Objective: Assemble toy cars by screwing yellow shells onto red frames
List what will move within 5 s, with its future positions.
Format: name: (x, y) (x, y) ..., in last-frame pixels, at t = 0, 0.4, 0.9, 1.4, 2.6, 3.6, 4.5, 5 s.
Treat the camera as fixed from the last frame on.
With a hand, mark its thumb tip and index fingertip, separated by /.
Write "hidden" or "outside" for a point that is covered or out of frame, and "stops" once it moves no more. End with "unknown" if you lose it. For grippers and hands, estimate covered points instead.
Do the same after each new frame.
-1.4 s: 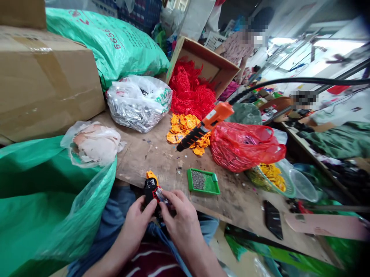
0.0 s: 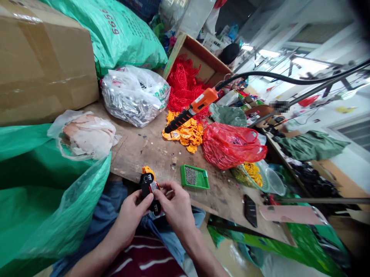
black toy car chassis: (148, 189) (149, 191) (148, 192) (147, 192) (152, 189) (154, 193) (158, 196) (156, 200)
red car frame with yellow shell: (151, 180) (152, 181) (151, 182) (152, 182) (159, 182) (162, 185) (168, 188) (165, 191)
left hand: (154, 193)/(156, 190) (155, 194)/(156, 190) (156, 195)/(156, 189) (154, 197)/(153, 196) (157, 202)/(156, 198) (159, 208)/(160, 203) (165, 207)/(160, 204) (162, 209)/(157, 206)
right hand: (157, 191)/(158, 188) (154, 191)/(156, 184) (153, 192)/(151, 184) (151, 195)/(153, 183) (160, 191)/(163, 199) (159, 195)/(161, 178) (165, 202)/(167, 179) (166, 207)/(163, 182)

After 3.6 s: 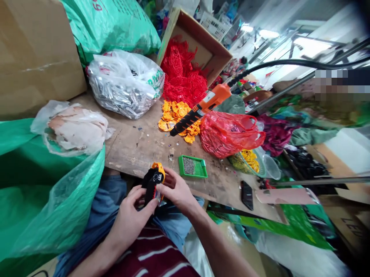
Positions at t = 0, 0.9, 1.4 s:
right hand: (156, 187)/(158, 169) (162, 193)/(164, 170) (163, 198)/(160, 173)

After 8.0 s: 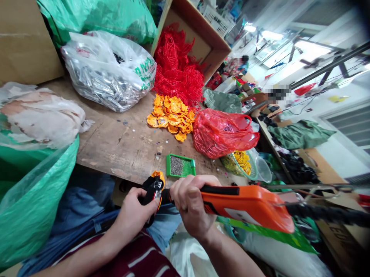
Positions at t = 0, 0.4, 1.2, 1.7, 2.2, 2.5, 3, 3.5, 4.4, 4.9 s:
orange electric screwdriver: (228, 202) (222, 198) (247, 172) (213, 134) (216, 130) (216, 130) (216, 130) (192, 108) (216, 148) (213, 148)
right hand: (192, 189)/(193, 195) (187, 187)/(189, 191) (211, 167)/(215, 159) (183, 163)/(187, 150) (182, 162)/(184, 154) (185, 160)/(186, 152) (178, 103)/(190, 87) (184, 104)/(189, 99) (218, 140)/(214, 141) (215, 140)/(211, 143)

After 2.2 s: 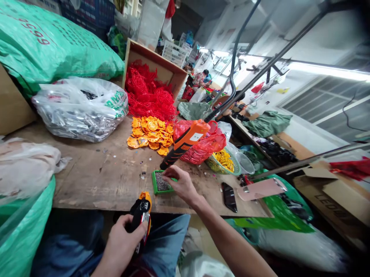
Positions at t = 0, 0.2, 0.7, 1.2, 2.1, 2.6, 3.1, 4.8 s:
orange electric screwdriver: (186, 143) (186, 143) (186, 143) (162, 129) (194, 157) (192, 157) (192, 158) hidden
right hand: (165, 178)/(165, 171) (166, 176)/(166, 168) (145, 130)/(154, 114) (150, 129)/(154, 124) (188, 152)/(187, 152) (187, 152)/(186, 155) (186, 153)/(186, 155) unknown

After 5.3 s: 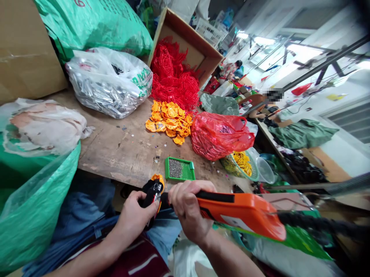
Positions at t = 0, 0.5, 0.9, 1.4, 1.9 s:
orange electric screwdriver: hidden hidden (215, 202) (244, 174) (227, 154)

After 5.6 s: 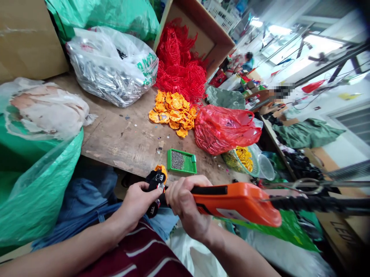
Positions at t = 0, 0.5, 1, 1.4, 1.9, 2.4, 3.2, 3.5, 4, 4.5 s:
black toy car chassis: (154, 189) (154, 190) (153, 191) (151, 195) (142, 185) (132, 178) (128, 177) (125, 178) (127, 178) (116, 172)
red car frame with yellow shell: (162, 178) (162, 178) (161, 180) (159, 193) (152, 185) (144, 177) (138, 175) (137, 175) (145, 173) (154, 172)
orange electric screwdriver: hidden hidden (213, 193) (231, 146) (213, 124) (189, 91) stops
left hand: (165, 189)/(158, 193) (163, 191)/(157, 194) (165, 188)/(157, 193) (160, 187)/(160, 194) (147, 178)/(152, 184) (133, 168)/(144, 174) (130, 164)/(139, 169) (130, 165)/(134, 172) (129, 172)/(132, 171) (115, 166)/(121, 170)

